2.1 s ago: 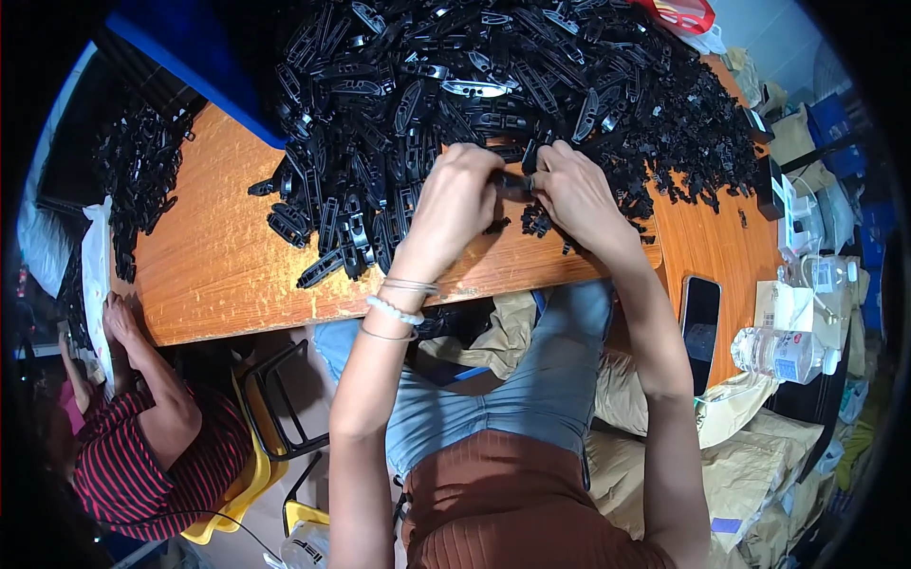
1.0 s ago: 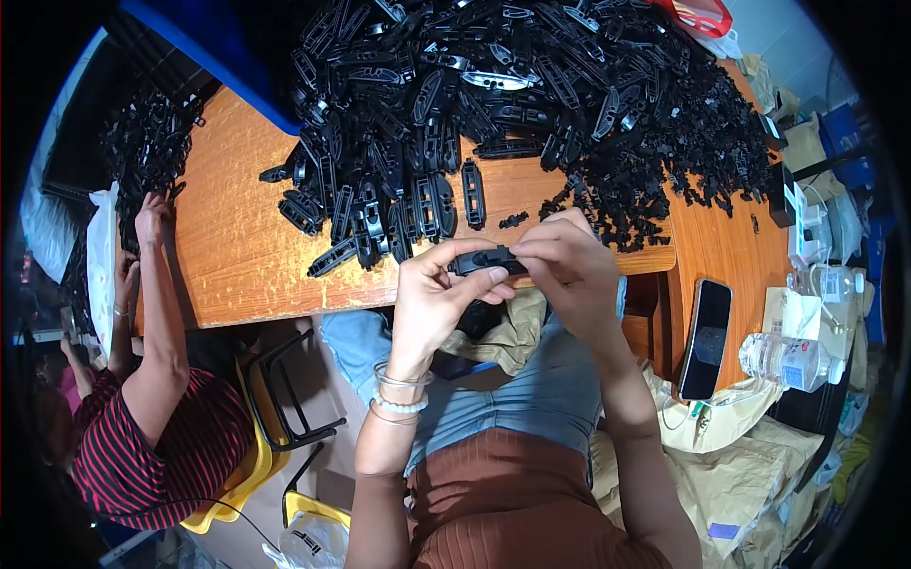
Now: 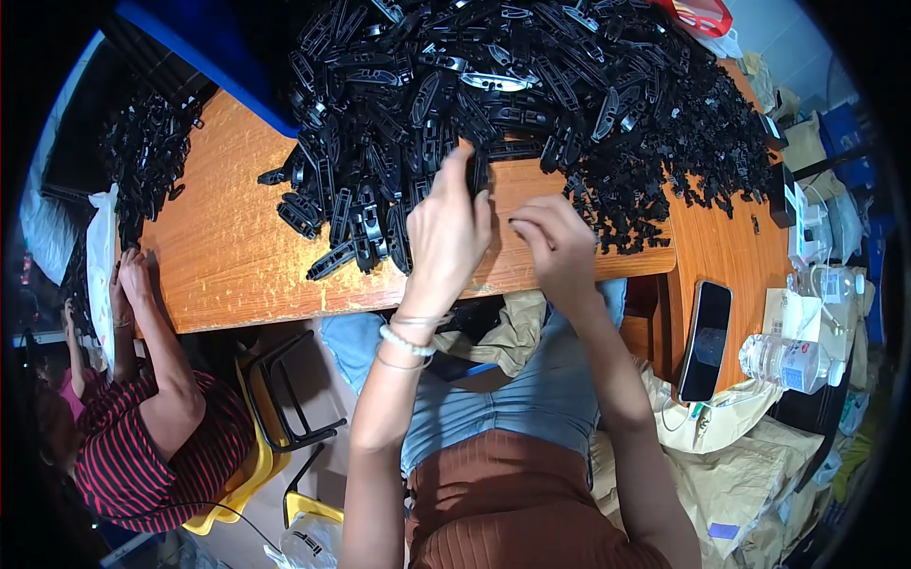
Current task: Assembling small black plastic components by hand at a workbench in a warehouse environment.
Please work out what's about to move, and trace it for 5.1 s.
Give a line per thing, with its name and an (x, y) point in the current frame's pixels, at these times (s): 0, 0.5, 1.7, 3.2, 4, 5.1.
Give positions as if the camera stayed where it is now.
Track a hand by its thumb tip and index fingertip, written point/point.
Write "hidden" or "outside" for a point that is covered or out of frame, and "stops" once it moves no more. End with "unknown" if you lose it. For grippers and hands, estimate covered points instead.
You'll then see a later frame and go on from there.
black oblong plastic housing: (478, 178) (494, 270) hidden hidden hidden hidden
small black plastic clip: (514, 219) (511, 264) hidden hidden hidden hidden
black oblong plastic housing: (445, 206) (445, 206) (443, 197) (485, 284) hidden hidden
black oblong plastic housing: (427, 209) (427, 209) (427, 209) (427, 209) (427, 209) (482, 277)
small black plastic clip: hidden hidden hidden (500, 183) (500, 183) (496, 272)
left hand: (480, 199)/(464, 157) (505, 281)/(502, 257) (452, 221)/(441, 218) (495, 290)/(484, 257) (448, 248)/(433, 243) (500, 293)/(484, 255)
right hand: (527, 220)/(519, 208) (534, 265)/(529, 253) (530, 200)/(531, 198) (519, 275)/(513, 265) (510, 305)/(499, 295) (515, 268)/(511, 258)

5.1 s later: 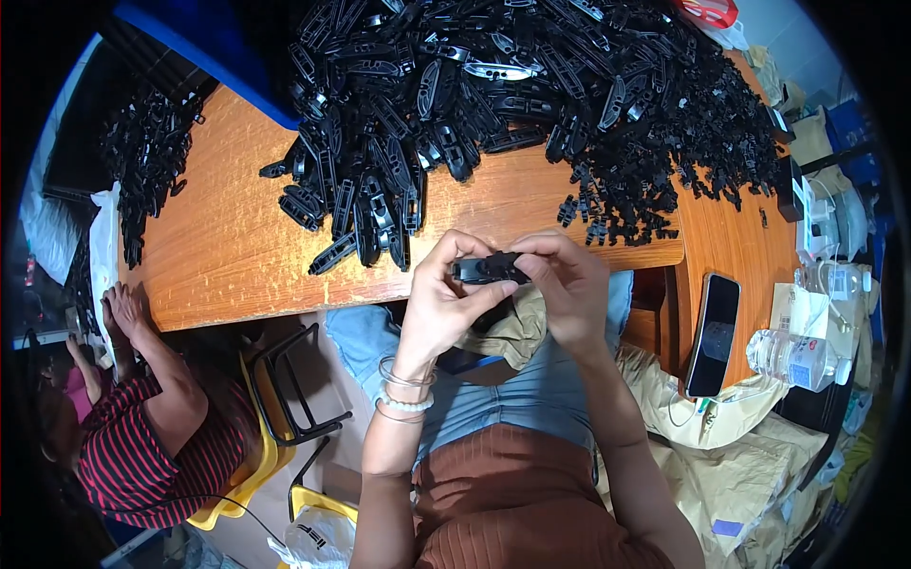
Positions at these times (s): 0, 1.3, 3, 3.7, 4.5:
black oblong plastic housing: (413, 203) (445, 198) (481, 280) hidden hidden
small black plastic clip: hidden (525, 220) (497, 274) hidden hidden
black oblong plastic housing: hidden hidden (475, 189) (476, 183) (503, 274)
small black plastic clip: hidden hidden (508, 229) (506, 224) (525, 244)
left hand: (505, 285)/(489, 247) (441, 228)/(433, 226) (493, 293)/(493, 267) (475, 201)/(483, 181) (498, 267)/(501, 235)
right hand: (520, 259)/(516, 250) (540, 214)/(542, 206) (523, 277)/(518, 260) (510, 224)/(509, 210) (543, 256)/(534, 239)

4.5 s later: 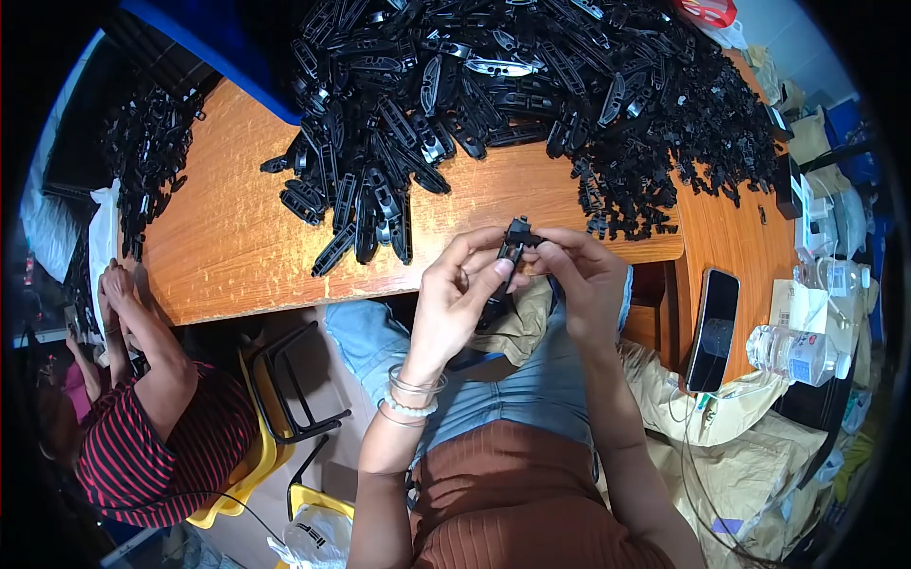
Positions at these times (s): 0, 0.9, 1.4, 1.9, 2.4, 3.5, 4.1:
small black plastic clip: (525, 238) (518, 279) hidden hidden hidden hidden hidden
black oblong plastic housing: hidden hidden (434, 173) (434, 179) (476, 220) (484, 266) (490, 278)
small black plastic clip: hidden hidden hidden hidden (583, 180) (493, 260) (502, 275)
left hand: (499, 260)/(502, 229) (498, 285)/(503, 274) (416, 181)/(420, 165) (443, 195)/(429, 173) (470, 231)/(475, 204) (496, 277)/(490, 251) (499, 290)/(496, 267)
right hand: (543, 249)/(535, 233) (527, 290)/(522, 267) (627, 206)/(631, 195) (573, 184)/(574, 172) (569, 175)/(571, 168) (519, 266)/(514, 256) (525, 296)/(519, 272)

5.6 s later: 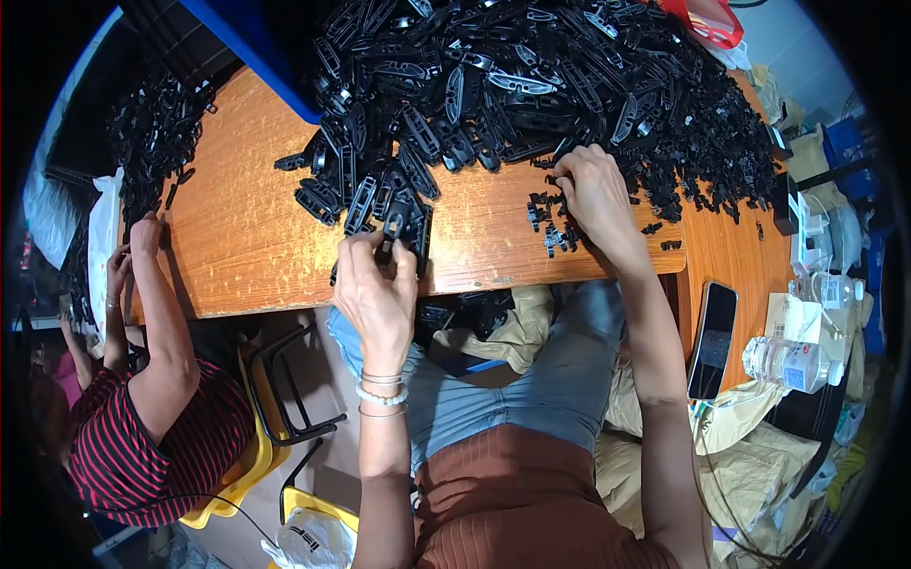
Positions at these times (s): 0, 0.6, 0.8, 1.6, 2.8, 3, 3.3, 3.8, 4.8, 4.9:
black oblong plastic housing: (394, 223) (496, 277) (506, 284) hidden hidden hidden hidden hidden hidden hidden
small black plastic clip: (552, 179) (517, 264) (518, 279) hidden hidden hidden hidden hidden hidden hidden
black oblong plastic housing: hidden (408, 206) (408, 206) (409, 208) (486, 266) (483, 272) (489, 271) hidden hidden hidden
black oblong plastic housing: (423, 239) (423, 239) (423, 239) (423, 239) (423, 239) (423, 239) (423, 239) (421, 236) (489, 274) (485, 277)
left hand: (396, 247)/(378, 240) (501, 287)/(497, 261) (509, 298)/(507, 270) (441, 225)/(415, 225) (500, 278)/(490, 253) (502, 287)/(493, 266) (494, 283)/(492, 262) (432, 259)/(419, 250) (497, 287)/(489, 261) (497, 289)/(492, 265)
right hand: (564, 177)/(564, 170) (539, 262)/(534, 250) (533, 277)/(532, 270) (530, 288)/(522, 272) (530, 254)/(522, 241) (524, 266)/(520, 252) (517, 283)/(514, 264) (564, 242)/(559, 233) (525, 261)/(518, 250) (523, 275)/(514, 264)

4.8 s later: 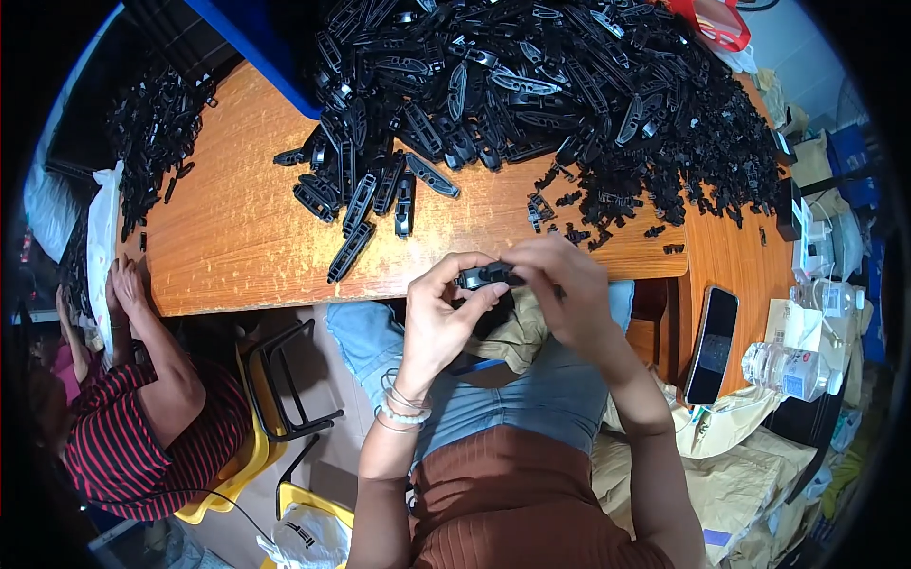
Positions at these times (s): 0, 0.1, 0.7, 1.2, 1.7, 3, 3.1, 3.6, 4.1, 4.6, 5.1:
black oblong plastic housing: (488, 276) (484, 279) (497, 301) hidden hidden hidden hidden hidden hidden hidden hidden
small black plastic clip: (498, 270) (494, 274) (509, 299) hidden hidden hidden hidden hidden hidden hidden hidden
black oblong plastic housing: (404, 205) (404, 205) (404, 205) (432, 221) (480, 257) (496, 302) (491, 321) hidden hidden hidden hidden
small black plastic clip: hidden hidden hidden (540, 204) (513, 244) (512, 300) (506, 320) hidden hidden hidden hidden
black oblong plastic housing: (433, 175) (433, 175) (433, 175) (433, 175) (433, 175) (433, 175) (433, 175) (468, 194) (501, 251) (502, 276) hidden
small black plastic clip: hidden hidden hidden hidden hidden hidden hidden hidden (518, 244) (514, 268) hidden
left hand: (496, 287)/(488, 261) (497, 290)/(491, 265) (480, 292)/(488, 273) (428, 236)/(413, 227) (479, 270)/(467, 253) (493, 294)/(499, 295) (478, 264)/(479, 260) (457, 207)/(452, 194) (496, 270)/(486, 245) (505, 281)/(497, 261) (415, 282)/(405, 266)
right hand: (525, 262)/(518, 251) (523, 276)/(514, 265) (522, 306)/(515, 287) (553, 203)/(556, 198) (536, 248)/(535, 237) (524, 312)/(517, 297) (526, 311)/(519, 301) (529, 191)/(522, 181) (539, 251)/(532, 234) (539, 272)/(536, 254) (517, 311)/(506, 290)

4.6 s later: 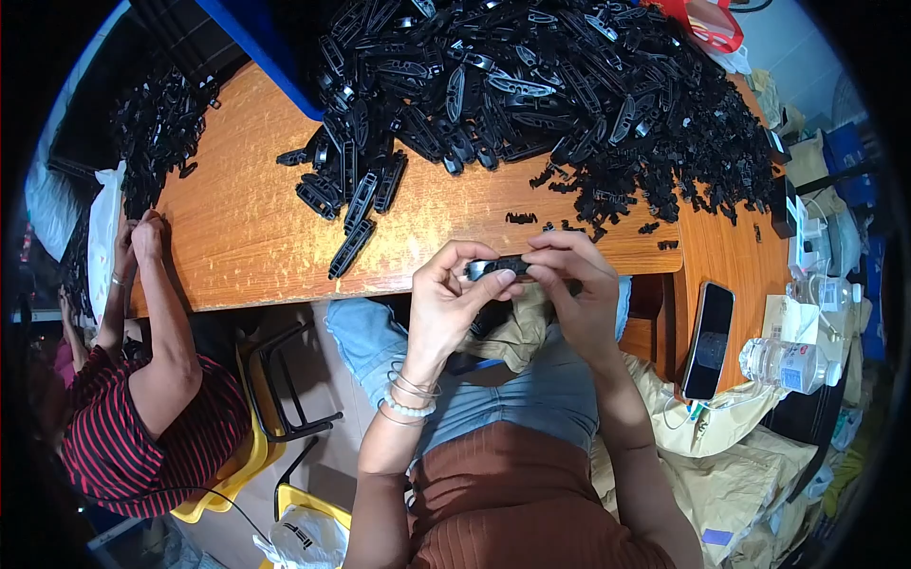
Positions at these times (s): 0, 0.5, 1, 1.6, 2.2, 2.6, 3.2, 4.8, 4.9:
black oblong plastic housing: (352, 248) (352, 248) (447, 252) (476, 293) (489, 313) hidden hidden hidden hidden
small black plastic clip: (521, 218) (521, 218) (515, 218) (491, 289) (503, 312) hidden hidden hidden hidden
black oblong plastic housing: (360, 202) (360, 202) (360, 202) (360, 202) (360, 202) (364, 204) (480, 255) hidden hidden
black oblong plastic housing: (390, 184) (390, 184) (390, 184) (390, 184) (390, 184) (390, 184) (390, 184) (454, 252) (471, 266)
left hand: (502, 276)/(494, 256) (414, 278)/(404, 262) (443, 278)/(436, 259) (499, 307)/(491, 282) (467, 291)/(464, 273) (365, 214)/(347, 198) (483, 269)/(474, 244) (461, 257)/(442, 240) (480, 278)/(471, 256)
right hand: (536, 267)/(533, 248) (514, 306)/(504, 286) (522, 230)/(521, 227) (512, 291)/(510, 279) (508, 326)/(505, 298) (572, 233)/(571, 225) (547, 225)/(536, 213) (517, 251)/(507, 240) (522, 262)/(511, 248)

